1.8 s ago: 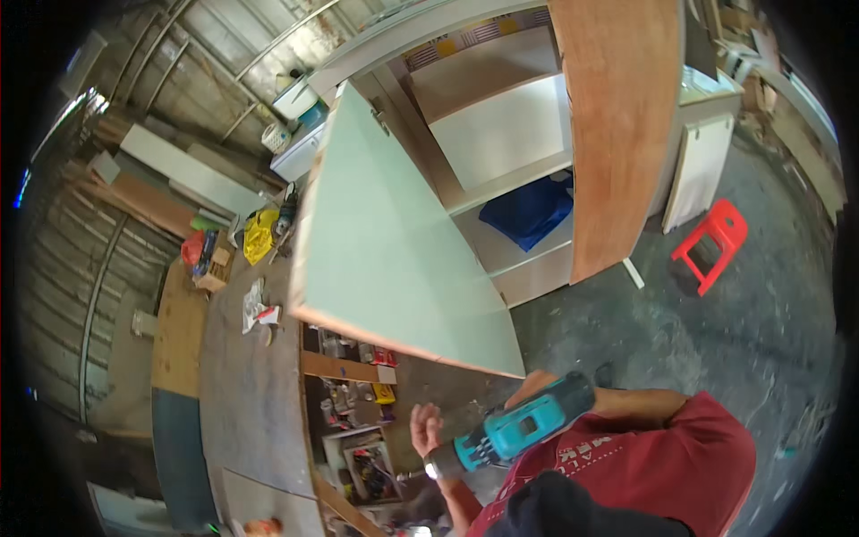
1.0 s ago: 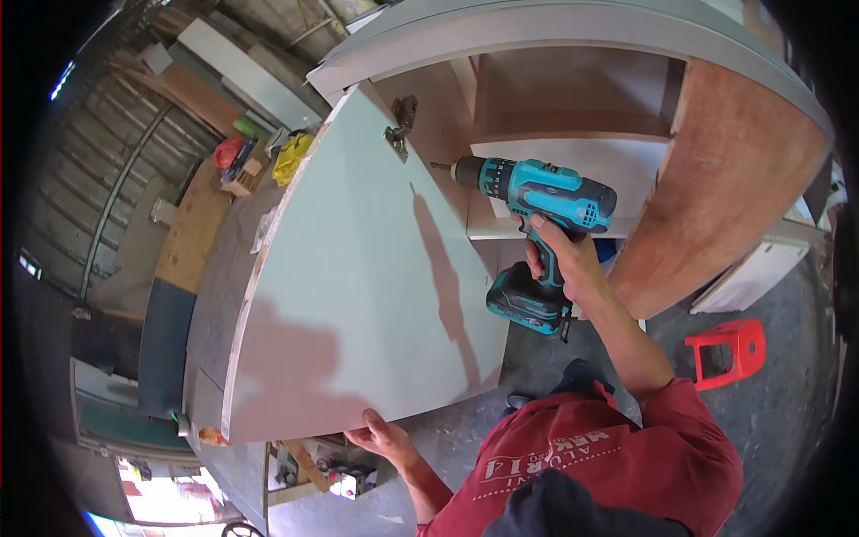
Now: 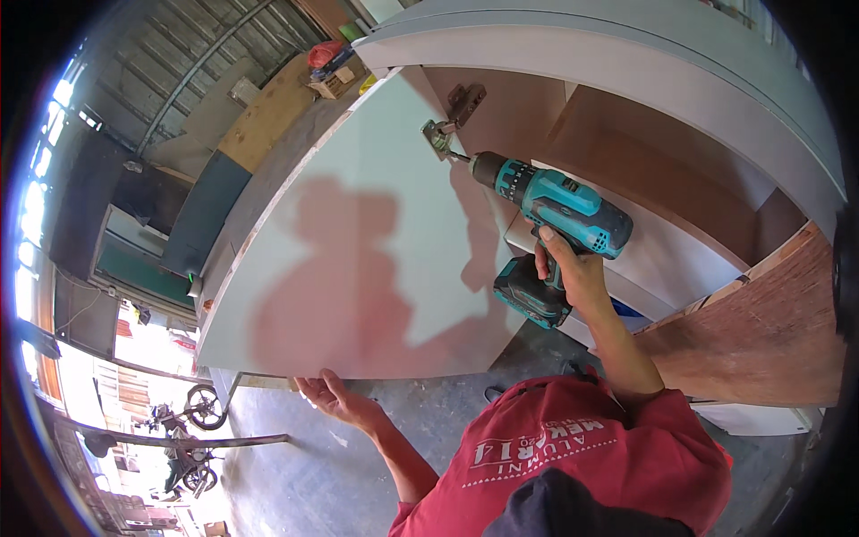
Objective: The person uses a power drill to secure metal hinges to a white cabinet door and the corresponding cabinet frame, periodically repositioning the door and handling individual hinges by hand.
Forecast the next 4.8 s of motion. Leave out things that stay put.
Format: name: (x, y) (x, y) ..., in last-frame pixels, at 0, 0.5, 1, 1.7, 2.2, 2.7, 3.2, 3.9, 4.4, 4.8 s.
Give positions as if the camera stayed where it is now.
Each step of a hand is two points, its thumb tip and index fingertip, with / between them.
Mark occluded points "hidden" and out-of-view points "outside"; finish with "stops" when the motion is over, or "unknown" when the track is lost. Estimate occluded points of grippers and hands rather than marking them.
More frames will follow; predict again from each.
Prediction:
teal cordless drill: (557, 215) (560, 213) (563, 210) (565, 211) (558, 214) (555, 215) (588, 273) (568, 324) (530, 377) (519, 430)
left hand: (323, 372)/(297, 365) (331, 365)/(319, 357) (333, 366)/(320, 355) (421, 257)/(429, 231) (447, 155)/(463, 146) (437, 156)/(448, 146) (482, 212)/(496, 202) (461, 279)/(468, 270) (439, 344)/(450, 333) (435, 389)/(450, 382)
right hand: (543, 229)/(539, 238) (543, 227)/(539, 218) (546, 224)/(543, 216) (546, 223)/(542, 218) (542, 226)/(537, 222) (537, 228)/(535, 235) (572, 292)/(569, 291) (559, 342)/(561, 345) (526, 403)/(523, 390) (505, 446)/(506, 450)

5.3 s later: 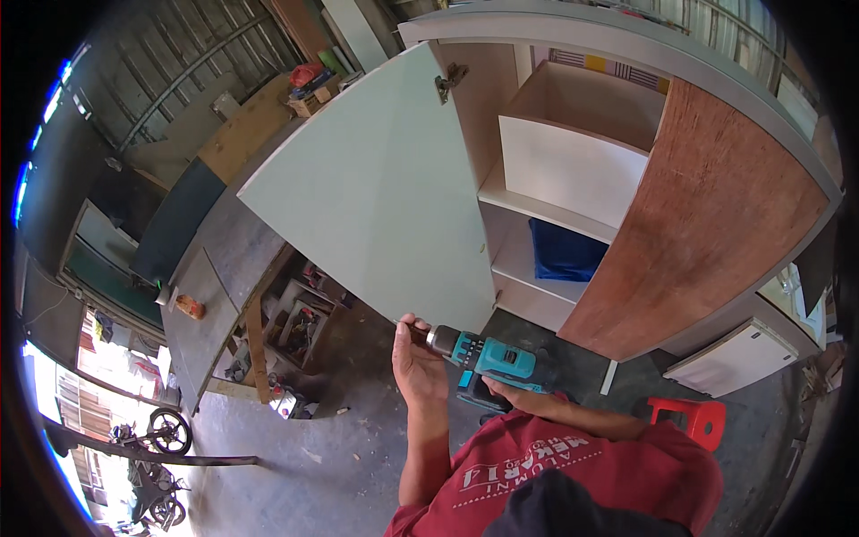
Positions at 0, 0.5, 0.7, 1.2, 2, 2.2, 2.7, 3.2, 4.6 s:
teal cordless drill: (494, 362) (482, 366) (486, 366) (484, 365) (509, 352) (513, 330) (524, 225) (514, 179) (532, 166)
white cabinet door with plywood back: (383, 195) (383, 195) (383, 195) (383, 195) (383, 195) (383, 195) (383, 195) (383, 195) (361, 205)
left hand: (399, 326)/(411, 319) (387, 337)/(398, 328) (392, 335)/(403, 326) (393, 335)/(403, 325) (426, 306)/(437, 298) (431, 268)/(445, 261) (454, 153)/(463, 151) (438, 117)/(451, 112) (261, 283)/(254, 295)
right hand: (488, 380)/(477, 370) (474, 388)/(466, 378) (477, 387)/(470, 375) (479, 385)/(472, 374) (496, 377)/(489, 354) (502, 341)/(495, 325) (510, 250)/(502, 227) (502, 201)/(496, 189) (523, 182)/(520, 170)

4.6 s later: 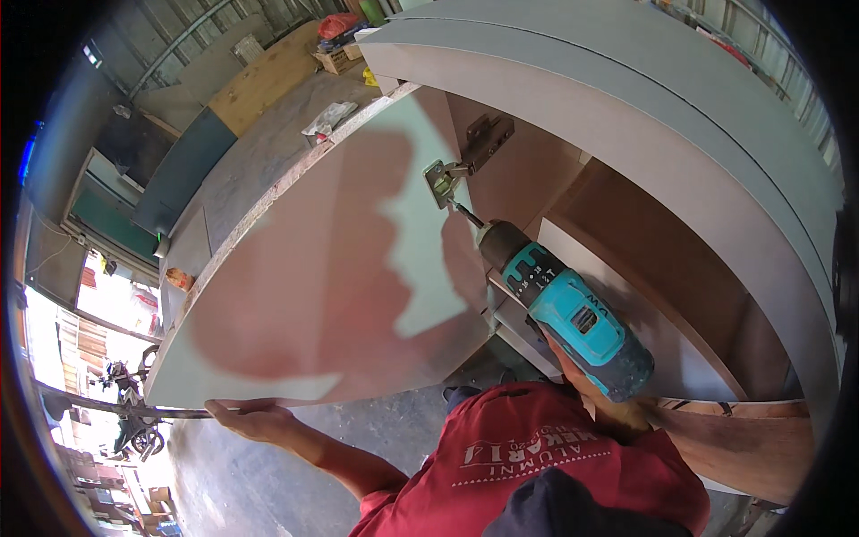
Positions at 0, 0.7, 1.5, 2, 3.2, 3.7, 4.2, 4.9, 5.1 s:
teal cordless drill: (566, 309) (566, 302) (561, 296) (550, 296) (487, 490) (445, 495) (386, 458) (259, 305) (252, 259)
white cabinet door with plywood back: (336, 268) (331, 267) (326, 269) (327, 270) (328, 328) stops
left hand: (207, 404)/(208, 386) (206, 405)/(207, 387) (207, 402)/(208, 388) (203, 396)/(204, 382) (396, 452)/(398, 447) (413, 512)/(410, 507) (396, 490)/(396, 488) (313, 460)/(316, 459) (323, 453)/(324, 454)
right hand: (544, 329)/(547, 310) (547, 321)/(546, 309) (550, 316)/(546, 308) (535, 319)/(541, 303) (474, 504)/(487, 492) (448, 503)/(446, 483) (387, 471)/(395, 452) (260, 309)/(265, 293) (257, 264)/(254, 243)

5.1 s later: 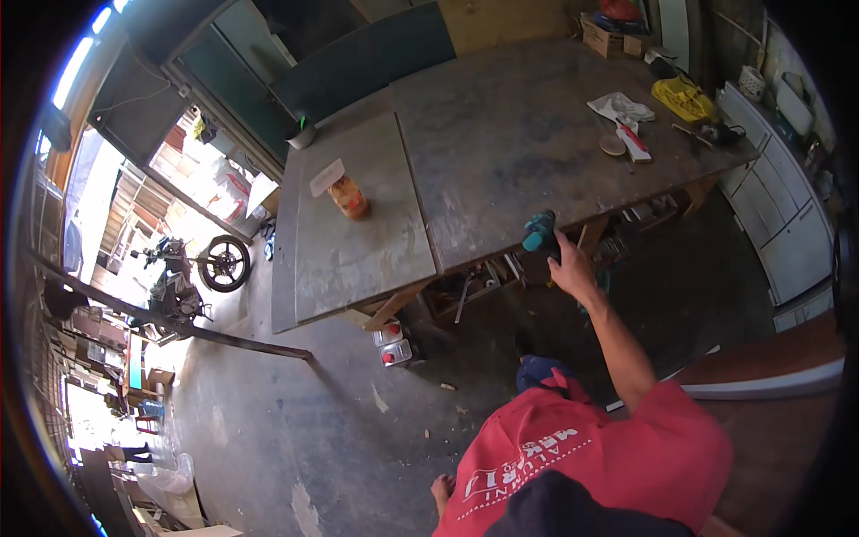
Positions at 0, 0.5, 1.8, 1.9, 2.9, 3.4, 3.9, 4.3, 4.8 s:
teal cordless drill: (553, 250) (541, 182) (554, 189) (554, 189) (554, 189) (554, 189) hidden hidden hidden
white cabinet door with plywood back: (777, 452) (777, 452) (777, 452) (777, 452) (790, 436) (790, 449) (784, 459) (793, 430) (680, 333)
left hand: (453, 472)/(451, 473) (454, 432)/(455, 432) (543, 465)/(544, 457) (552, 464)/(553, 457) (711, 492)/(716, 472) (720, 500)/(722, 486) (716, 505)/(705, 497) (699, 514)/(696, 485) (567, 448)/(549, 432)
right hand: (550, 257)/(555, 226) (535, 198)/(530, 187) (609, 483)/(611, 479) (620, 483)/(622, 478) unknown

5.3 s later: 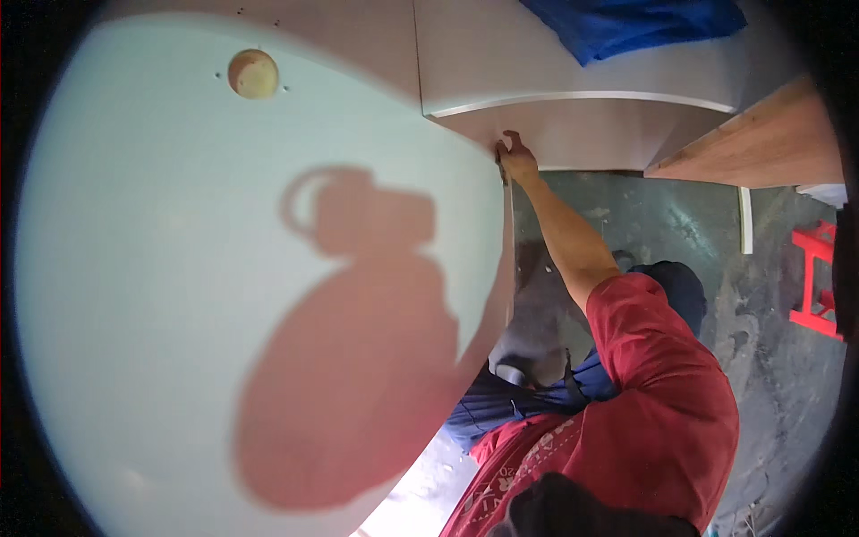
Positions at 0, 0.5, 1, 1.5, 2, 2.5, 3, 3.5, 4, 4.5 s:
white cabinet door with plywood back: (255, 282) (175, 285) (171, 303) (176, 315) (149, 309) (109, 396) hidden (116, 352) (388, 488) (279, 489)
left hand: (203, 519)/(191, 506) outside unknown
right hand: (501, 142)/(511, 134) (494, 139)/(496, 138) (502, 153)/(505, 150) (505, 160)/(508, 156) (509, 143)/(514, 142) (514, 123)/(498, 131) unknown

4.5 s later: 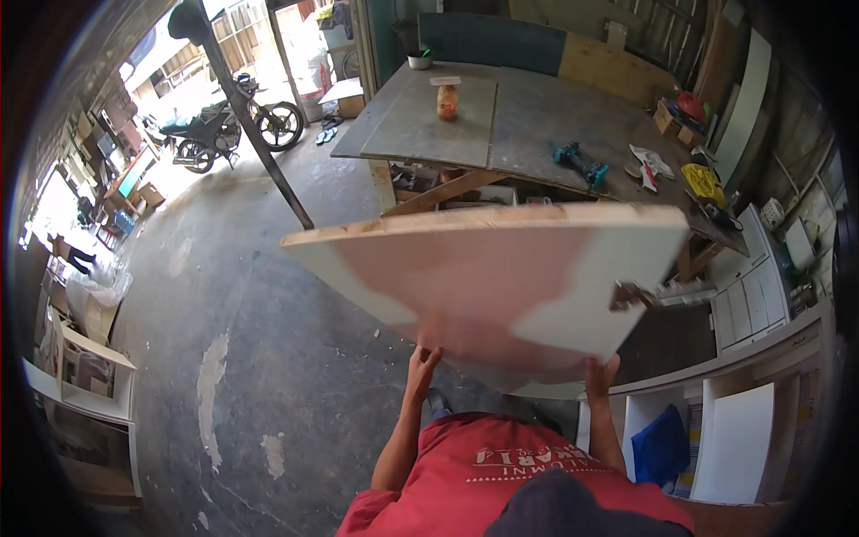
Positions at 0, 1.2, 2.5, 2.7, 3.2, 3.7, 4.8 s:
teal cordless drill: (578, 164) (578, 164) (578, 164) (578, 164) (576, 162) (573, 169) (681, 201)
white cabinet door with plywood back: (503, 289) (414, 171) (468, 83) (469, 106) (527, 121) (546, 113) (506, 127)
left hand: (437, 347)/(437, 340) (375, 203)/(404, 195) (412, 58)/(413, 61) (408, 58)/(408, 66) (492, 74)/(489, 77) (536, 86)/(533, 95) (504, 98)/(484, 87)
right hand: (589, 355)/(590, 350) (516, 181)/(537, 178) (427, 61)/(431, 57) (541, 48)/(550, 46) (601, 173)/(607, 171) (585, 182)/(590, 176) (651, 177)/(651, 170)

